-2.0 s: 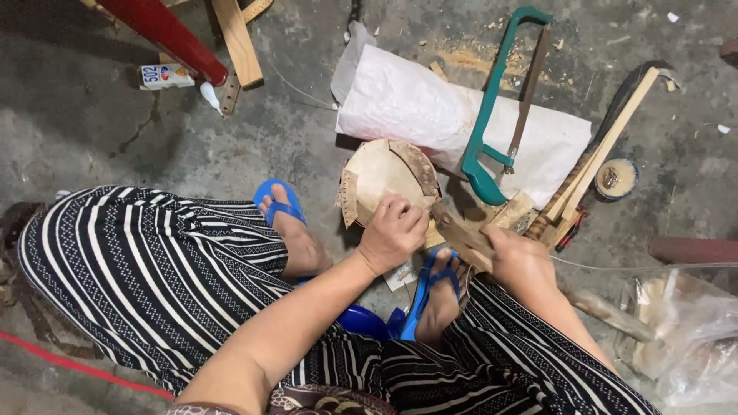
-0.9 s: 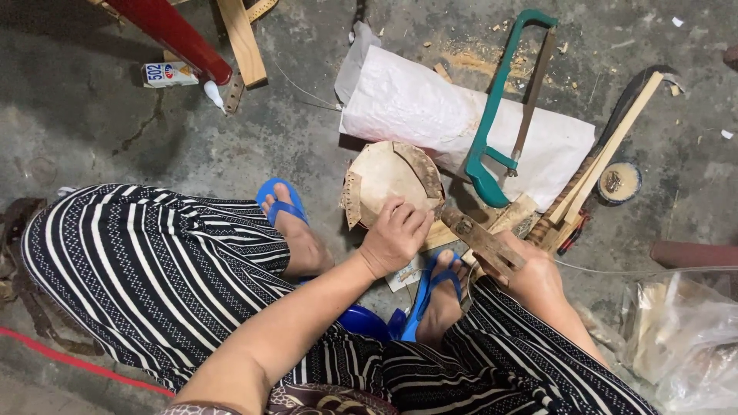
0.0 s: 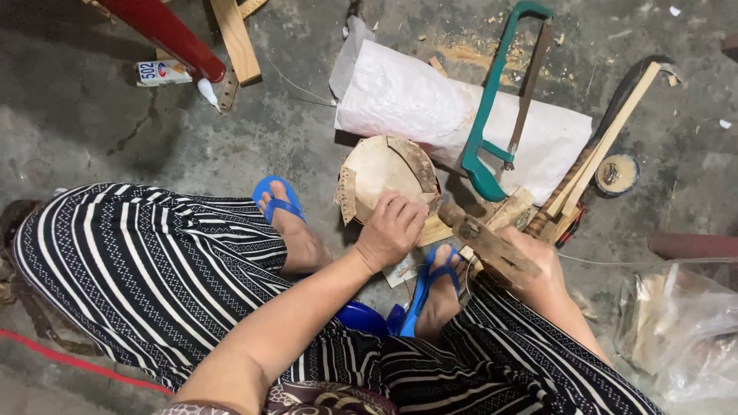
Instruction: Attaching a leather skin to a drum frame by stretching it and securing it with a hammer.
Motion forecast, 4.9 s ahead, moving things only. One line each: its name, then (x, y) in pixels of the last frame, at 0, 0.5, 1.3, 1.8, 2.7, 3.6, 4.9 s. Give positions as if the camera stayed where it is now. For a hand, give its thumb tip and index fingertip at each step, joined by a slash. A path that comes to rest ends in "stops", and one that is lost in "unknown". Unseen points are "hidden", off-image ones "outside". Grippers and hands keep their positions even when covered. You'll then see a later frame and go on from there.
claw hammer with wooden handle: (503, 254) (499, 256) (496, 251) (496, 256) (503, 260) (516, 267) (510, 253)
left hand: (425, 217)/(427, 204) (425, 218)/(427, 206) (426, 220)/(427, 208) (428, 220)/(428, 208) (426, 221)/(427, 208) (425, 219)/(420, 218) (422, 225)/(423, 212)
right hand: (481, 262)/(486, 242) (481, 265)/(493, 241) (488, 271)/(494, 238) (482, 270)/(488, 239) (494, 260)/(490, 238) (478, 263)/(496, 241) (482, 262)/(505, 242)

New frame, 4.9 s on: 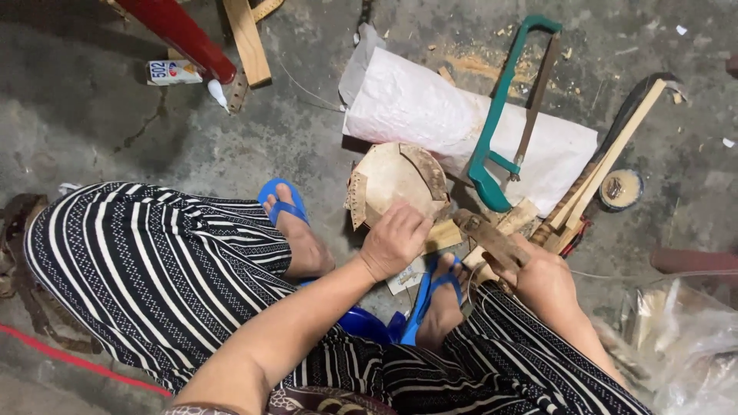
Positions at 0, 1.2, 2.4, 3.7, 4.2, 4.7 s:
claw hammer with wooden handle: (514, 261) (503, 263) (502, 262) (496, 264) (500, 261) (502, 258)
right hand: (487, 268)/(510, 249) (485, 275)/(494, 243) (485, 264)/(490, 250) (480, 270)/(486, 248) (490, 260)/(494, 240) (493, 275)/(500, 251)

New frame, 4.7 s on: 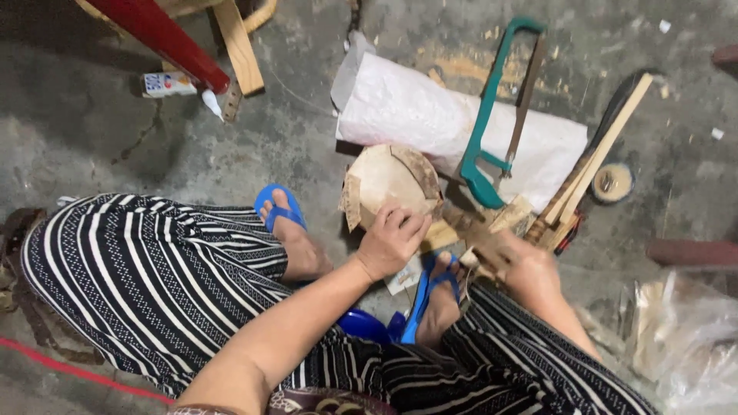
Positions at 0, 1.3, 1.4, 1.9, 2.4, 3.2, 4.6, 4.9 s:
claw hammer with wooden handle: (500, 256) (507, 261) (498, 255) (499, 256) (492, 252) (491, 243) (484, 255) (489, 253)
right hand: (493, 273)/(498, 249) (490, 260)/(491, 234) (484, 266)/(493, 239) (489, 275)/(495, 263) (470, 268)/(481, 252) (463, 252)/(475, 234) (471, 262)/(469, 253) (475, 273)/(478, 252)

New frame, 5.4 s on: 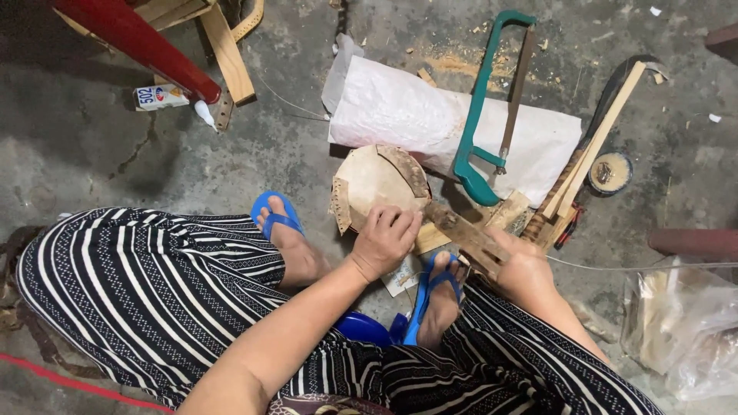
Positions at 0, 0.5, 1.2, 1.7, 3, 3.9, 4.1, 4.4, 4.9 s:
claw hammer with wooden handle: (491, 254) (499, 259) (592, 290) (456, 229) (372, 237) (354, 209) (372, 209) (376, 201) (374, 201)
small red drum with leather skin: (379, 189) (382, 190) (375, 193) (375, 200) (313, 186) (256, 144) stops
left hand: (416, 228)/(422, 211) (419, 229)/(420, 214) (408, 232)/(406, 222) (353, 176)/(336, 149) (284, 164)/(278, 166) (228, 131)/(224, 107) (180, 184)/(184, 175) (221, 233)/(240, 228) (220, 177)/(198, 166)
right hand: (480, 268)/(485, 226) (475, 262)/(476, 231) (574, 325)/(585, 295) (422, 199)/(440, 175) (347, 198)/(350, 185) (342, 169)/(343, 150) (359, 172)/(359, 156) (360, 155)/(369, 150) (355, 177)/(364, 175)

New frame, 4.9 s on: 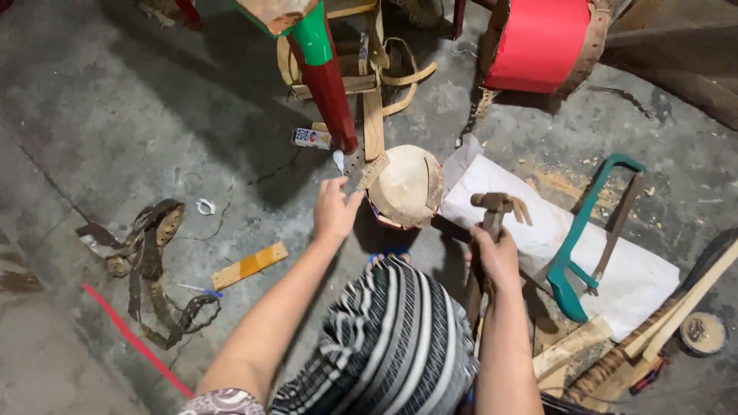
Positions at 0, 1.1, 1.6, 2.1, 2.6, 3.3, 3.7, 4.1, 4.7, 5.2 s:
claw hammer with wooden handle: (484, 254) (460, 249) (471, 248) (464, 243) (462, 243) (449, 240) (451, 243) (450, 237) (446, 234) (455, 232)
small red drum with leather skin: (404, 187) (404, 187) (391, 175) stops
left hand: (361, 195)/(346, 181) (383, 178)/(380, 170) (418, 215)/(408, 204) (412, 209)/(406, 202) (416, 210)/(406, 201) (417, 212)/(404, 200) (414, 211)/(405, 204) (412, 211)/(405, 205) (413, 212)/(407, 202) (411, 201)/(410, 207)
right hand: (476, 228)/(480, 230) (449, 240)/(453, 243) (453, 243)/(458, 249) (444, 248)/(451, 258) (442, 248)/(450, 254) (428, 247)/(444, 235) (435, 254)/(452, 241) (434, 245)/(446, 241) (427, 239)/(448, 244) (437, 237)/(449, 248)

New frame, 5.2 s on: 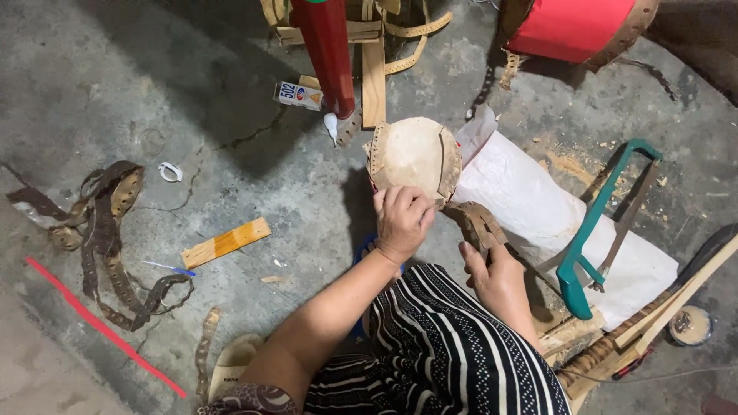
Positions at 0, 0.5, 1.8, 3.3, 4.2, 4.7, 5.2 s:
claw hammer with wooden handle: (482, 240) (471, 233) (472, 223) (495, 225) (490, 228) (476, 220) (485, 214)
right hand: (463, 246)/(472, 255) (453, 242)/(468, 227) (456, 234)/(478, 233) (473, 232)/(489, 231) (471, 237)/(479, 221) (456, 225)/(470, 204) (468, 229)/(494, 231)

